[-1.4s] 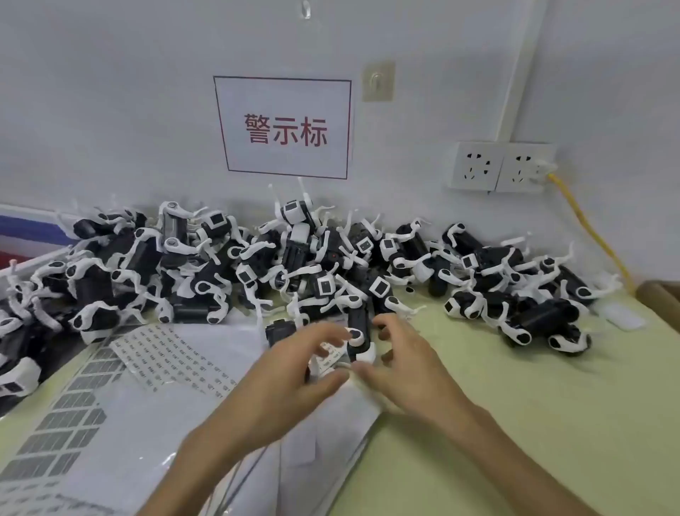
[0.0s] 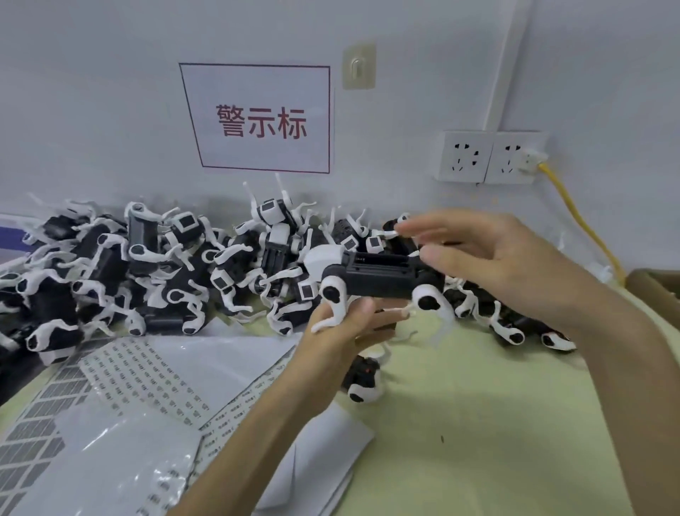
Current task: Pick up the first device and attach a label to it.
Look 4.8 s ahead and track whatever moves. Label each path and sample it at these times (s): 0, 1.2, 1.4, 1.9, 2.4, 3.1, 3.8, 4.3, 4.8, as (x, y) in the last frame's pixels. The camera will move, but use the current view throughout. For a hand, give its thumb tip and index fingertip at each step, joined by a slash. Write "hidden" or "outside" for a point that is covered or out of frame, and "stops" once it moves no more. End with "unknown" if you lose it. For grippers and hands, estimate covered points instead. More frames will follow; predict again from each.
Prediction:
black and white robot dog toy: (380, 279) (443, 350) (436, 352) stops
white sheet of small labels: (191, 385) (189, 384) (188, 386) (207, 358) (266, 343) (343, 297) (371, 285) (420, 311) (437, 288)
left hand: (374, 294)/(384, 302) (308, 398)/(282, 354) (312, 396)/(294, 360) (228, 274)/(234, 277) (372, 306)/(369, 318) (373, 316)/(357, 228) (316, 181)/(316, 144) (447, 242)/(448, 251) (431, 241)/(441, 244)
right hand: (425, 253)/(395, 238) (413, 356)/(417, 315) (400, 353)/(409, 315) (409, 271)/(408, 277) (371, 257)/(362, 267) (432, 236)/(420, 212) (458, 274)/(433, 240) (493, 257)/(489, 215) (470, 227)/(478, 208)

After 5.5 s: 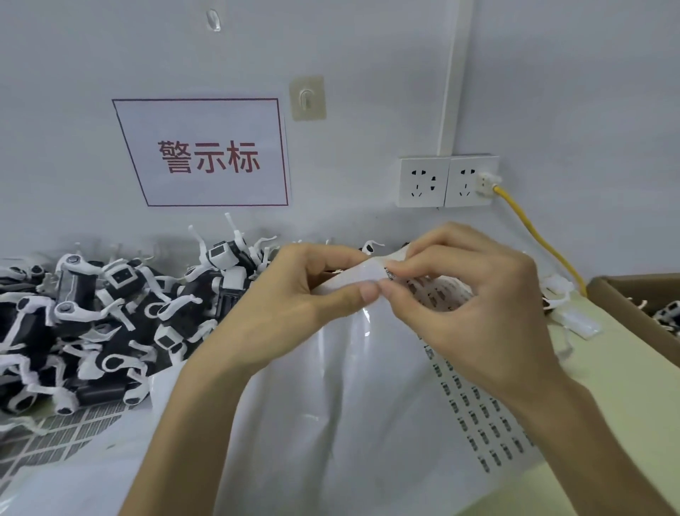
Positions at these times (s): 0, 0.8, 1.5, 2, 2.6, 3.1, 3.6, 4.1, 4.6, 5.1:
black and white robot dog toy: (410, 404) (410, 404) (410, 404) (410, 404) (410, 404) (410, 404) (410, 404) (410, 404) (410, 404) (424, 336)
white sheet of small labels: (356, 388) (333, 404) (315, 412) (256, 400) (211, 391) (228, 395) stops
small printed label: hidden hidden (405, 274) (406, 264) (400, 275) (383, 265) (379, 264) (387, 278) (415, 252) (482, 199)
left hand: (377, 286)/(393, 281) (366, 285)/(383, 288) (336, 310)/(359, 310) unknown
right hand: (386, 281)/(393, 273) (378, 284)/(382, 278) (405, 265)/(400, 264) (404, 269)/(396, 245) (393, 280)/(386, 264) (405, 271)/(395, 229) (398, 276)/(386, 236) (394, 279)/(393, 273) (418, 256)/(420, 261) (488, 206)/(489, 205)

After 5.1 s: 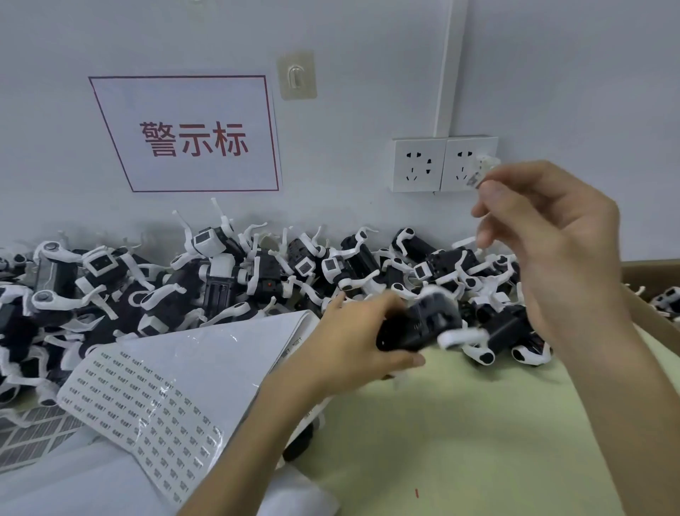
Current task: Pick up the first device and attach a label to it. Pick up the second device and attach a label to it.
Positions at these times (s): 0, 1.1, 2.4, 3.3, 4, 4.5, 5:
black and white robot dog toy: (416, 323) (393, 257) (388, 252) (398, 265) (393, 268) (355, 271) (410, 334)
small printed label: (477, 177) (414, 236) (412, 234) (410, 237) hidden hidden hidden
left hand: (426, 358)/(408, 324) (408, 252)/(418, 219) (412, 257)/(410, 223) (404, 248)/(422, 241) (415, 254)/(418, 280) (365, 234)/(389, 267) (427, 325)/(424, 344)
right hand: (484, 185)/(484, 183) (416, 229)/(414, 243) (412, 226)/(414, 238) (421, 240)/(419, 253) (415, 245)/(412, 256) (455, 222)/(476, 229) (428, 288)/(412, 293)

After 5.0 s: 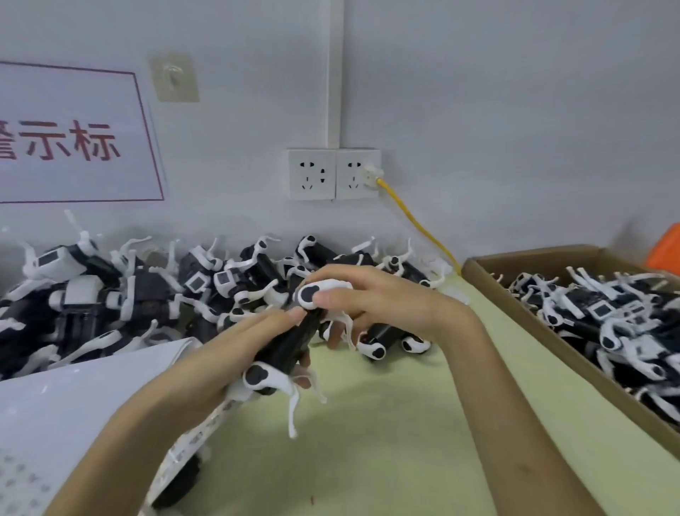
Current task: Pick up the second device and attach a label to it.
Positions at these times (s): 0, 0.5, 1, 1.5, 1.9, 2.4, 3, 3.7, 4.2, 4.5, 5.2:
black and white robot dog toy: (289, 343) (657, 190) hidden hidden hidden hidden hidden hidden hidden hidden hidden
white sheet of small labels: (80, 426) (80, 426) (80, 426) (80, 426) (80, 426) (80, 426) (80, 426) (30, 447) outside outside outside
black and white robot dog toy: (64, 263) (64, 263) (64, 263) (64, 263) (64, 263) (64, 263) (64, 263) (64, 263) (64, 264) (64, 265) (220, 270)
black and white robot dog toy: (385, 335) (385, 335) (385, 335) (387, 307) (442, 245) (443, 267) (443, 296) stops
black and white robot dog toy: hidden (343, 321) (343, 321) (343, 321) (343, 321) (343, 321) (336, 322) (385, 312) stops
left hand: (312, 331)/(315, 350) (558, 237)/(506, 207) (247, 272)/(271, 273) (263, 287)/(284, 287) (262, 285)/(280, 280) (260, 287)/(281, 283) (273, 325)/(288, 319) (234, 314)/(245, 328) (44, 234)/(70, 251) outside (116, 221)/(142, 241)
right hand: (311, 295)/(300, 300) (581, 233)/(526, 209) (391, 313)/(392, 283) (394, 311)/(387, 280) (447, 251)/(463, 257) (398, 326)/(404, 290) (339, 308)/(337, 276) (348, 300)/(351, 269) (162, 319)/(174, 250) (4, 295)/(62, 208) (219, 204)/(229, 229)

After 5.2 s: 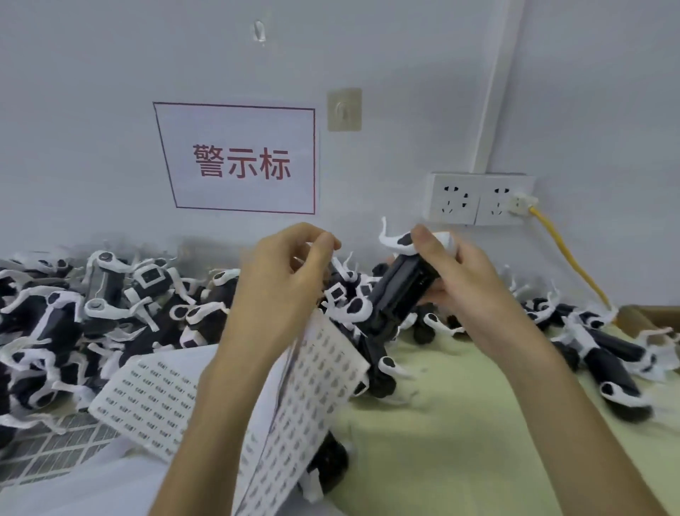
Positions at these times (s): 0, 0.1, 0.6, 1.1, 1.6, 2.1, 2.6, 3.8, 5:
white sheet of small labels: (239, 399) (253, 422) (253, 422) (253, 422) (253, 422) (283, 413) (369, 445) (350, 432) (368, 416)
black and white robot dog toy: (402, 287) (421, 299) (432, 287) (455, 306) (378, 257) (309, 275) (354, 286) (347, 277) (344, 249)
left hand: (326, 236)/(342, 254) (392, 259)/(392, 286) (405, 263)/(425, 299) (423, 266)/(464, 305) (367, 227)/(391, 255) (338, 236)/(337, 251) (385, 327)/(376, 312) (355, 300)/(360, 281) (407, 258)/(384, 257)
right hand: (416, 228)/(398, 249) (422, 234)/(414, 263) (428, 287)/(427, 214) (438, 238)/(448, 240) (398, 279)/(403, 232) (368, 356)/(359, 344) (421, 326)/(417, 305) (366, 302)/(369, 305) (411, 262)/(407, 221)

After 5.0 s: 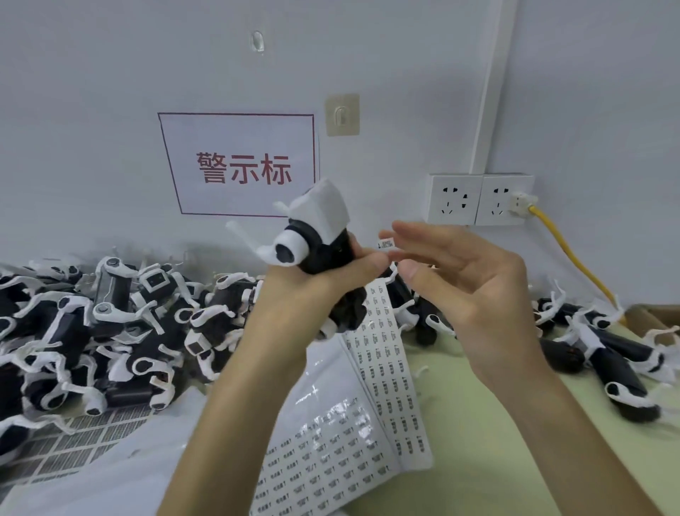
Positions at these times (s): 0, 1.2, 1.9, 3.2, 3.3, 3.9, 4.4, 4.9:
black and white robot dog toy: (322, 247) (382, 275) (341, 261) (423, 273) (415, 264) stops
small printed label: (387, 244) hidden (413, 211) (564, 148) (557, 170) (441, 245) stops
left hand: (395, 257)/(373, 257) (383, 287)/(400, 267) (312, 211)/(379, 236) (423, 270)/(442, 262) (413, 257)/(429, 250) (432, 275)/(415, 244) (438, 278)/(414, 246) (444, 276)/(413, 244)
right hand: (401, 262)/(396, 221) (403, 283)/(405, 285) (367, 319)/(403, 219) (557, 184)/(567, 161) (569, 178)/(563, 178) (440, 235)/(439, 244) stops

